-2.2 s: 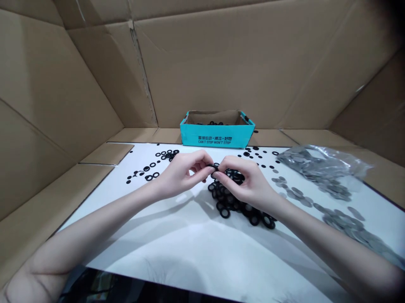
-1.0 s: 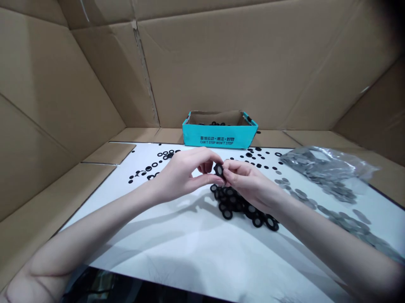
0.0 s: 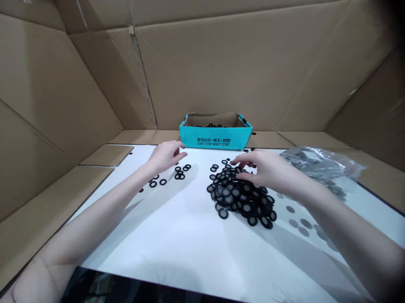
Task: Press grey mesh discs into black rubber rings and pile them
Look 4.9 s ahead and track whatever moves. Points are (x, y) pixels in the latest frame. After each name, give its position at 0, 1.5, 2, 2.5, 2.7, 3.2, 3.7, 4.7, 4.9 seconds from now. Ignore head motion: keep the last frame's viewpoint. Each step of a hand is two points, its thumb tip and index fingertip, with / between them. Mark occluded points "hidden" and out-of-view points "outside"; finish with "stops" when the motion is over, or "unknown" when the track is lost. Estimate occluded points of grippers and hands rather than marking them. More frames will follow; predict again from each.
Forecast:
black rubber ring: hidden hidden hidden hidden hidden (176, 151) (205, 156) (208, 163) (207, 165)
grey mesh disc: hidden (278, 177) (285, 178) (287, 175) (290, 172) (282, 166) (210, 152) (208, 162) (207, 164)
left hand: (185, 153)/(184, 152) (172, 154)/(169, 152) (170, 153)/(168, 152) (171, 152)/(167, 151) (171, 152)/(168, 151) (179, 149)/(175, 152) (203, 155)/(200, 156) (208, 162)/(203, 166) (207, 166)/(202, 169)
right hand: (238, 173)/(232, 169) (286, 179)/(278, 178) (287, 176)/(289, 181) (286, 175)/(289, 174) (286, 175)/(289, 174) (282, 166)/(285, 174) (210, 153)/(212, 161) (210, 165)/(215, 173) (210, 167)/(216, 175)

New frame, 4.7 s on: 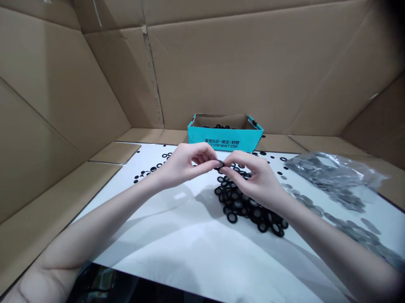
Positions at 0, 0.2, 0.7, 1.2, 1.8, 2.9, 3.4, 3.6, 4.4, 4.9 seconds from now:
black rubber ring: (220, 165) (219, 167) (220, 169) (214, 174) (217, 169) (214, 176) (217, 169) (213, 174) (214, 175) (219, 171)
left hand: (221, 164)/(215, 167) (219, 168)/(214, 171) (220, 170)/(215, 173) (213, 177)/(207, 182) (218, 174)/(213, 178) (217, 180)/(212, 182) (219, 174)/(213, 177) (213, 180)/(209, 182) (214, 181)/(210, 183) (221, 176)/(215, 180)
right hand: (222, 167)/(226, 176) (222, 169)/(228, 178) (223, 171)/(227, 180) (218, 177)/(220, 184) (222, 170)/(230, 179) (218, 177)/(221, 183) (223, 171)/(231, 184) (219, 174)/(225, 185) (218, 176)/(223, 185) (220, 174)/(226, 182)

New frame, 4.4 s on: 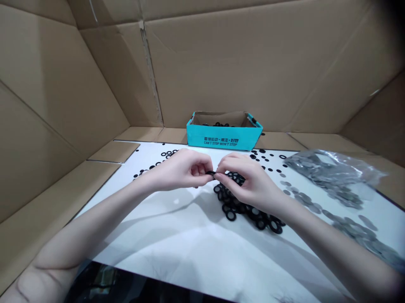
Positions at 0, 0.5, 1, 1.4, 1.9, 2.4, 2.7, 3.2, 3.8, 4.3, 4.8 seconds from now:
black rubber ring: (211, 173) (217, 170) (212, 172) (216, 167) (222, 164) (220, 168) (220, 169) (218, 170) (223, 163) (220, 167) (216, 173)
left hand: (212, 180)/(207, 182) (218, 174)/(213, 178) (214, 178)/(210, 180) (218, 172)/(214, 176) (222, 176)/(223, 161) (226, 177)/(231, 168) (220, 171)/(233, 168) (217, 172)/(223, 169) (220, 168)/(209, 176) (214, 171)/(207, 175) (209, 176)/(201, 183)
right hand: (216, 174)/(221, 183) (217, 172)/(223, 181) (216, 173)/(222, 184) (220, 169)/(224, 178) (221, 162)/(228, 175) (223, 166)/(224, 181) (222, 168)/(219, 179) (216, 169)/(215, 175) (218, 164)/(221, 167) (219, 168)/(222, 173) (217, 174)/(221, 178)

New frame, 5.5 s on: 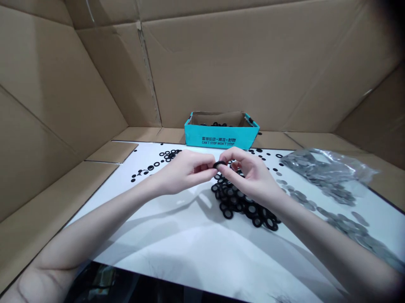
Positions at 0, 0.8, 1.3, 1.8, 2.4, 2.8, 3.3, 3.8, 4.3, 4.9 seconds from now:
black rubber ring: (219, 164) (219, 167) (216, 169) (222, 167) (226, 160) (226, 163) (227, 165) (243, 170) hidden hidden
grey mesh disc: hidden hidden (216, 169) (220, 165) (226, 160) (226, 163) (227, 165) (243, 170) hidden hidden
left hand: (216, 171)/(203, 178) (216, 172)/(204, 179) (214, 172)/(202, 179) (227, 167)/(224, 176) (218, 158)/(218, 160) (230, 164)/(226, 166) (233, 166)/(226, 174) (188, 149)/(186, 153) (179, 158)/(177, 154) (178, 155)/(176, 151)
right hand: (218, 164)/(220, 168) (220, 166)/(222, 170) (216, 171)/(219, 169) (216, 173)/(215, 163) (225, 166)/(222, 158) (224, 169)/(221, 158) (221, 171)/(220, 157) (243, 170)/(238, 168) (258, 173)/(245, 166) (290, 188)/(293, 187)

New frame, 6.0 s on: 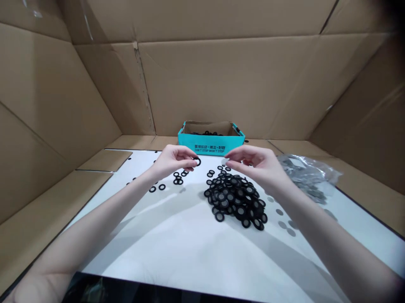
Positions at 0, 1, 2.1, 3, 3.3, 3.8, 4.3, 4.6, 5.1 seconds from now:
black rubber ring: (197, 162) (205, 158) (204, 166) (204, 165) (202, 167) (203, 168) (205, 164) (203, 166) (202, 170)
grey mesh disc: (225, 161) (206, 156) (204, 165) (205, 164) (203, 167) hidden hidden hidden hidden
left hand: (198, 163)/(196, 160) (212, 161)/(206, 162) (204, 169)/(201, 172) (206, 168)/(201, 172) (205, 171)/(202, 173) (204, 172)/(200, 176) (208, 168)/(205, 173) (208, 171)/(202, 174) (206, 173)/(201, 180)
right hand: (224, 163)/(227, 162) (210, 158)/(207, 157) (210, 164)/(211, 171) (210, 163)/(215, 170) (207, 166)/(208, 170) (209, 166)/(212, 173) (208, 165)/(212, 172) (208, 166)/(213, 174) (207, 169)/(209, 174)

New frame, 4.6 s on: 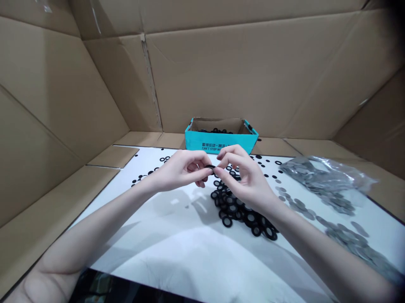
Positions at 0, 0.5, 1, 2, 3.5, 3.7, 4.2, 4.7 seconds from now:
black rubber ring: (211, 167) (209, 171) (208, 172) (213, 167) (217, 166) (215, 169) (218, 174) (230, 177)
grey mesh disc: hidden hidden (209, 172) (213, 167) hidden hidden (218, 174) (230, 177)
left hand: (216, 173)/(209, 176) (213, 175)/(207, 182) (210, 178)/(205, 180) (216, 176)/(220, 163) (215, 171)/(206, 180) (211, 171)/(201, 182) (203, 161)/(199, 167) (185, 163)/(181, 166)
right hand: (216, 168)/(221, 176) (214, 171)/(216, 176) (214, 172)/(218, 178) (215, 166)/(219, 175) (215, 168)/(217, 172) (214, 172)/(217, 174) (220, 174)/(223, 179) (233, 177)/(233, 177)

